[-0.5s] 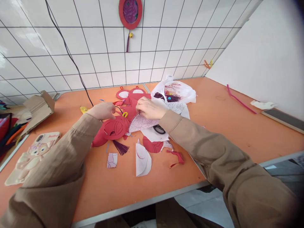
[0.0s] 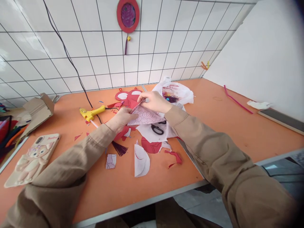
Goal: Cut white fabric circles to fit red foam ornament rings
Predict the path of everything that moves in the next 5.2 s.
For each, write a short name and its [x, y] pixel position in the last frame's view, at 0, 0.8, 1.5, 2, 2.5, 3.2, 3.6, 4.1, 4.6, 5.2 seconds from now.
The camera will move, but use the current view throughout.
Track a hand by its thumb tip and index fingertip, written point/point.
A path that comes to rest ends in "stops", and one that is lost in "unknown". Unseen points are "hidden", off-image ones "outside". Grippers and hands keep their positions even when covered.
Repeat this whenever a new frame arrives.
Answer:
red foam ring ornament with bell and tassel: [121, 132] [121, 132] [114, 128] [113, 130] [112, 128] [108, 122] [110, 122] [118, 123] [120, 123] [116, 126]
white fabric with line pattern: [146, 116] [140, 111] hidden hidden [147, 116] [147, 115] [148, 115] [147, 115] [152, 118] [152, 118]
blue and magenta floral fabric: hidden [185, 125] [185, 125] [185, 125] [185, 125] [185, 125] [185, 125] [185, 125] [148, 125] [130, 113]
right hand: [141, 102]/[139, 102] [144, 122]/[143, 121] unknown

